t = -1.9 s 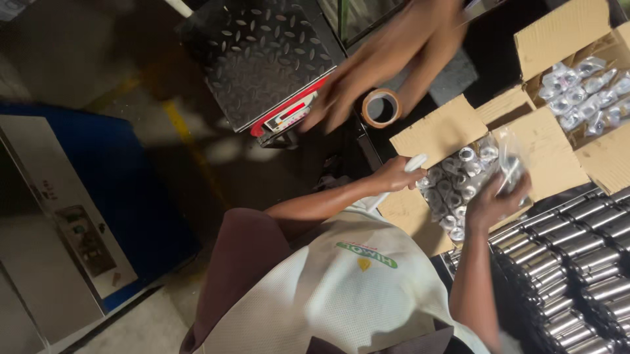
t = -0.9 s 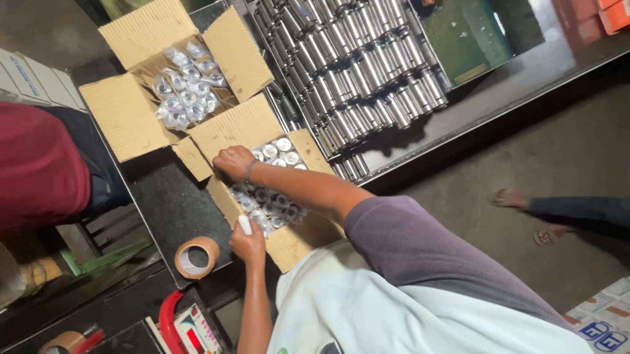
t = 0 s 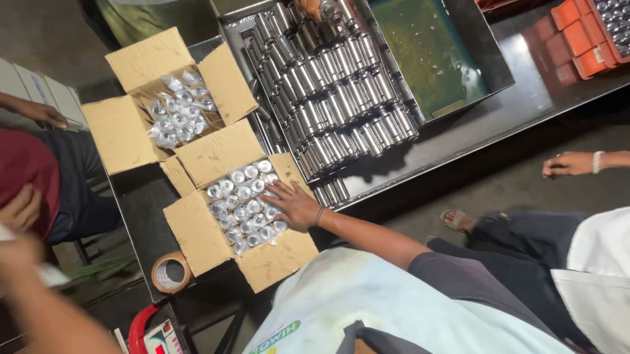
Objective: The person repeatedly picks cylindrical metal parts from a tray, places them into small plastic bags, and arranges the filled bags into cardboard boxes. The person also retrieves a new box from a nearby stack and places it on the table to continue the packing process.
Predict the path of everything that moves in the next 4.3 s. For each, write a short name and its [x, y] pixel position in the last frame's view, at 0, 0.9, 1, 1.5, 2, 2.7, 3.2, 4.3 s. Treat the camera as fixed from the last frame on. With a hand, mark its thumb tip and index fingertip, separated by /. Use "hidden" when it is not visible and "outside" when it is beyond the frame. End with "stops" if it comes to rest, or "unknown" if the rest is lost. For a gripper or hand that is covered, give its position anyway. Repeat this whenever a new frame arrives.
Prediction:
white printed cardboard box: [246, 206] [248, 210] [250, 209] [253, 232] [255, 243] [258, 236] [262, 237] [258, 228]
brown packing tape roll: [171, 273] [171, 273] [171, 273] [171, 273] [171, 273] [171, 273] [251, 235] [261, 222]
bundle of small plastic bags: [187, 257] [236, 274] [239, 270] [201, 256] [222, 272] [230, 278] [237, 276] [232, 265]
right hand: [275, 219]/[261, 195] [343, 197]/[320, 201] [344, 194]/[316, 198] [283, 230]/[299, 181] [277, 273]/[272, 244] [197, 250]/[191, 230] [266, 239]/[259, 226] [266, 219]/[259, 209]

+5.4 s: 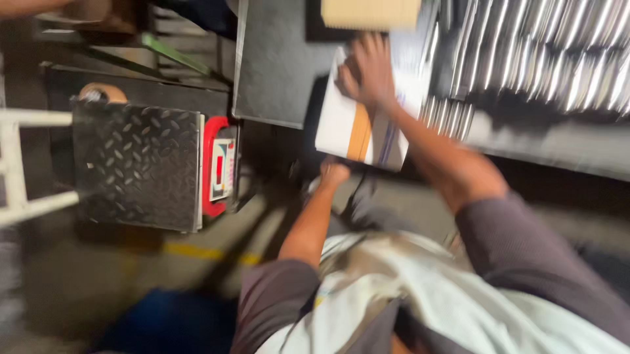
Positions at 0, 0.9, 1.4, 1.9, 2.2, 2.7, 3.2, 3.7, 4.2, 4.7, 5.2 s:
white printed cardboard box: [366, 108] [380, 105] [380, 105] [380, 105] [380, 105] [367, 130] [182, 160] [186, 159] [206, 139] [366, 322] outside
brown packing tape roll: hidden [334, 174] [336, 169] [304, 172] [263, 76] [245, 95] stops
bundle of small plastic bags: hidden [272, 188] [275, 172] [263, 208] [302, 174] [318, 175] [236, 200] [154, 225] [292, 280] [409, 326] [496, 323]
left hand: [360, 147]/[344, 142] [282, 162]/[285, 164] [282, 165]/[276, 162] [272, 202]/[268, 199] [308, 152]/[309, 157] [324, 177]/[328, 174] [176, 210]/[167, 210] [131, 199]/[135, 195] [195, 190]/[197, 185] [398, 333]/[390, 318] [491, 334]/[479, 327]
right hand: [341, 85]/[352, 61] [333, 139]/[333, 142] [337, 143]/[337, 149] [302, 157]/[310, 159] [284, 109]/[285, 101] [383, 59]/[369, 66] [167, 94]/[168, 101] [168, 47]/[160, 24] [132, 97]/[128, 128] outside outside

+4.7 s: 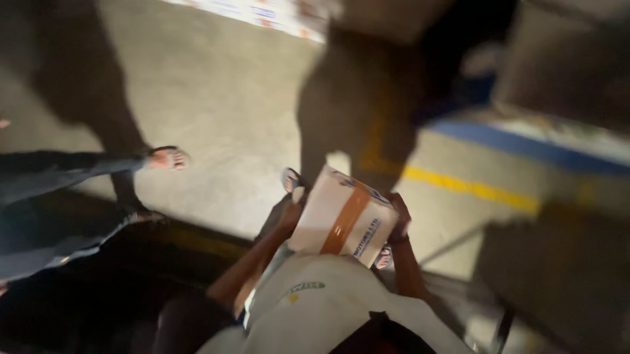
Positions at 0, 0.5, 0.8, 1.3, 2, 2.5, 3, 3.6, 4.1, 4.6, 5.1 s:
white printed cardboard box: [345, 218] [216, 129] outside outside hidden hidden hidden hidden hidden hidden hidden
bundle of small plastic bags: [296, 196] [204, 188] [219, 115] outside [419, 129] [429, 239] outside outside outside outside outside
left hand: [310, 195]/[315, 201] [207, 170]/[217, 169] [192, 13]/[199, 16] outside [400, 145]/[404, 137] [413, 263]/[415, 255] outside outside outside outside outside
right hand: [399, 200]/[387, 187] [158, 63]/[156, 69] outside outside [250, 119]/[252, 114] outside outside outside outside outside outside

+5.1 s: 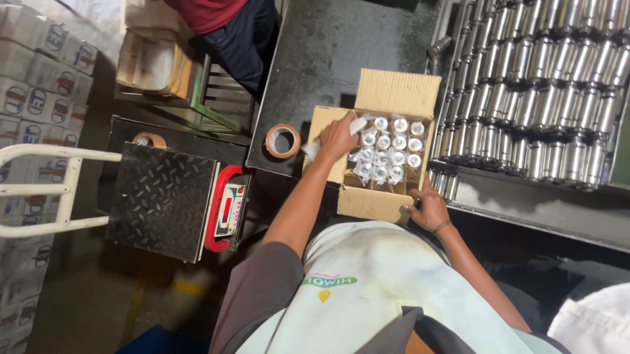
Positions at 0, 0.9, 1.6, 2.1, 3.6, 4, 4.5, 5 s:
bundle of small plastic bags: [333, 138] [322, 184] [325, 187] [336, 200] [376, 187] [335, 196] [361, 183] [357, 168]
steel cylinder in clear bag: hidden hidden hidden hidden [400, 196] [365, 173] hidden hidden
left hand: [355, 138]/[359, 122] [346, 183]/[345, 173] [359, 186]/[349, 181] [346, 181]/[349, 177] [395, 177]/[399, 172] [358, 185]/[358, 169] [360, 166]/[365, 158] [387, 169]/[384, 168]
right hand: [404, 208]/[410, 195] [403, 217]/[408, 203] [380, 213]/[388, 194] [378, 211]/[387, 197] [408, 187]/[404, 179] [365, 189]/[372, 174] [377, 175]/[384, 172] [428, 175]/[437, 155]

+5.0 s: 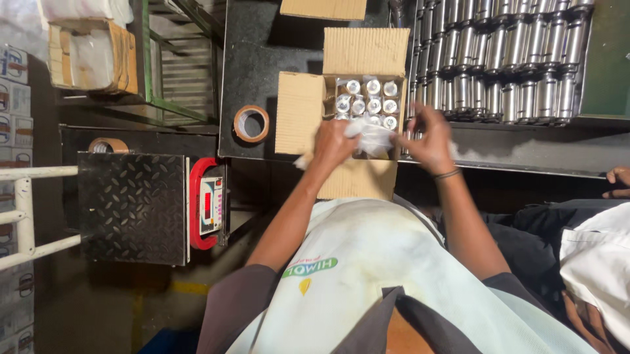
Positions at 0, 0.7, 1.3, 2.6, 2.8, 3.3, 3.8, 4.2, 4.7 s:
bundle of small plastic bags: [337, 140] [355, 141] [310, 183] [360, 142] [338, 156] [316, 178] [348, 148] [346, 134] [366, 150]
steel cylinder in clear bag: hidden [385, 142] [327, 154] [326, 151] hidden hidden hidden hidden hidden
steel cylinder in clear bag: hidden hidden hidden [384, 144] [365, 161] [325, 128] hidden hidden hidden
left hand: [368, 136]/[364, 135] [378, 141]/[372, 138] [310, 162]/[314, 160] [373, 142]/[372, 134] [343, 137]/[346, 132] [317, 159]/[322, 157] [367, 139]/[364, 139] [361, 134]/[356, 135] [374, 141]/[379, 135]
right hand: [407, 136]/[414, 114] [402, 149]/[398, 141] [330, 158]/[325, 146] [395, 149]/[396, 140] [368, 143]/[359, 136] [325, 133]/[319, 118] [380, 149]/[385, 138] [469, 122]/[488, 117] [383, 151]/[384, 136]

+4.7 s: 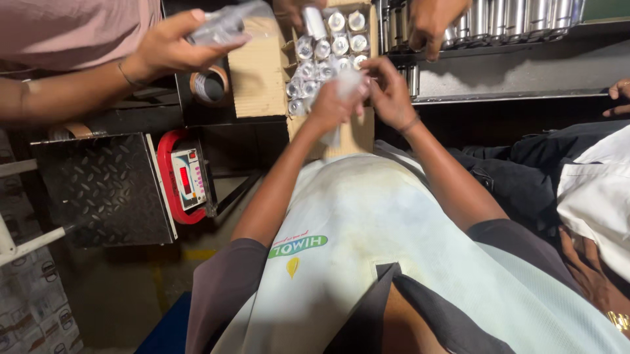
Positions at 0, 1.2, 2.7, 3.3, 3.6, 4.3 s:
bundle of small plastic bags: [342, 98] [347, 103] [311, 120] [326, 96] [316, 85] [330, 92]
steel cylinder in clear bag: hidden [362, 99] [349, 83] hidden hidden hidden
left hand: [349, 86]/[354, 79] [361, 94]/[358, 88] [321, 97]/[325, 96] [351, 82]/[349, 84] [337, 81]/[334, 80] [352, 76]/[354, 84]
right hand: [361, 98]/[360, 80] [374, 96]/[377, 71] [344, 98]/[358, 80] [366, 87]/[371, 81] [402, 66]/[416, 40] [388, 94]/[378, 88]

